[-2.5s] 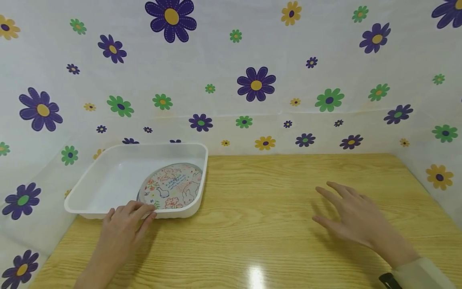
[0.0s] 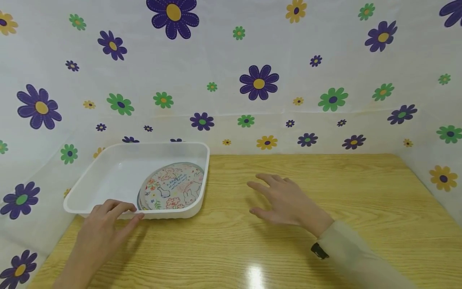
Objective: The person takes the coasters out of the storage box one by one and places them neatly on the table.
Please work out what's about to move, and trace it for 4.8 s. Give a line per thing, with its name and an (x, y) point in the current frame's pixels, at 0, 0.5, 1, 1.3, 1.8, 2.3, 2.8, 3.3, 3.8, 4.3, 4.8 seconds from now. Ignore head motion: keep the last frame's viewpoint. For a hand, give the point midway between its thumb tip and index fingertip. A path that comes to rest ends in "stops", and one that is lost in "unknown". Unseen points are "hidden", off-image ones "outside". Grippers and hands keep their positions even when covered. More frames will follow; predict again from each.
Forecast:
right hand: (241, 192) (231, 192) (221, 192) (215, 191) (202, 187) (185, 184) (175, 181) (172, 183) (176, 178) (181, 173) (176, 172)

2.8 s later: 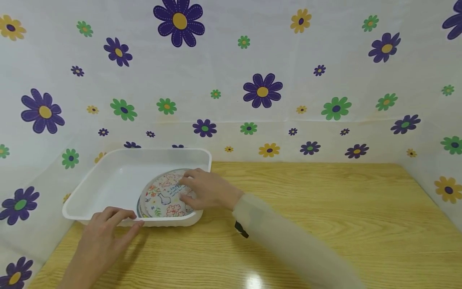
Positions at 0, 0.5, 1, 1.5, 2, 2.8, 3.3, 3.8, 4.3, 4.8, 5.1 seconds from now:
round white coaster with colorful doodles: (171, 194) (171, 194) (171, 194) (170, 193) (169, 193) (169, 191) (181, 185) (194, 185) (200, 183) (205, 183) (210, 183)
right hand: (176, 187) (173, 189) (177, 184) (182, 179) (177, 177) (172, 173) (192, 165) (207, 171) (213, 173) (222, 173) (227, 173)

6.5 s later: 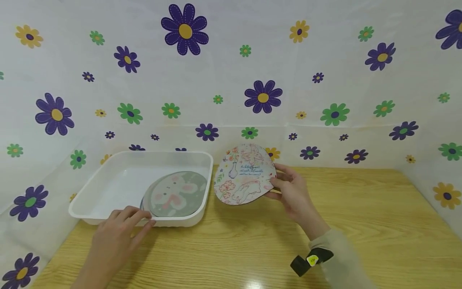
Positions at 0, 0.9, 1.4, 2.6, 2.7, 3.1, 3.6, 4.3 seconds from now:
round white coaster with colorful doodles: (245, 174) (271, 178) (283, 179) (300, 179) (301, 179) (306, 180) (315, 181) (325, 183)
right hand: (261, 169) (286, 174) (298, 176) (312, 176) (313, 177) (319, 178) (327, 180) (337, 184)

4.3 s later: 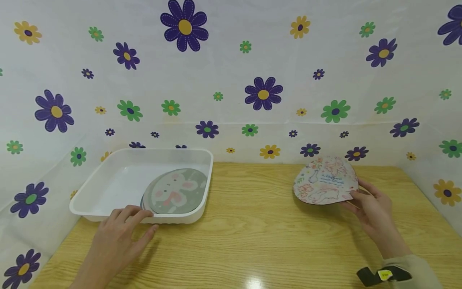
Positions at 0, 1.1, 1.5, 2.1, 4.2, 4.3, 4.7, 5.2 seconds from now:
round white coaster with colorful doodles: (326, 181) (342, 181) (346, 180) (351, 182) (351, 188) stops
right hand: (337, 181) (349, 183) (355, 181) (361, 180) (366, 192) unknown

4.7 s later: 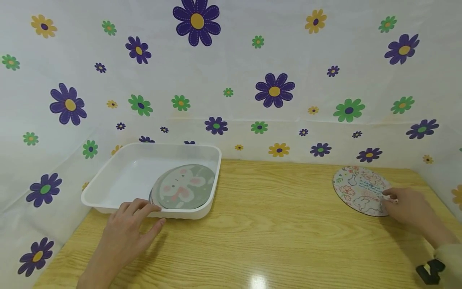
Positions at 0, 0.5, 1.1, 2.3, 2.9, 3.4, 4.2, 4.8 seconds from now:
right hand: (368, 194) (347, 195) (331, 196) (302, 203) (290, 205) (281, 204) (268, 207) (258, 208)

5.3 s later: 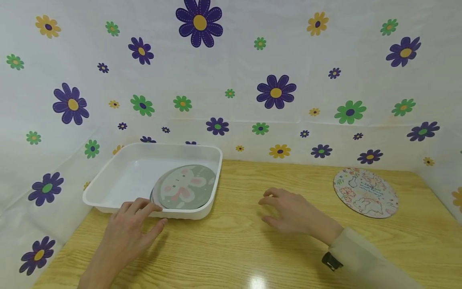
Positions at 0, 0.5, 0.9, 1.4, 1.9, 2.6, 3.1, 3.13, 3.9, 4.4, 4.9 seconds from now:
right hand: (253, 206) (246, 205) (237, 200) (226, 195) (212, 194) (199, 192) (187, 194) (187, 194) (186, 200) stops

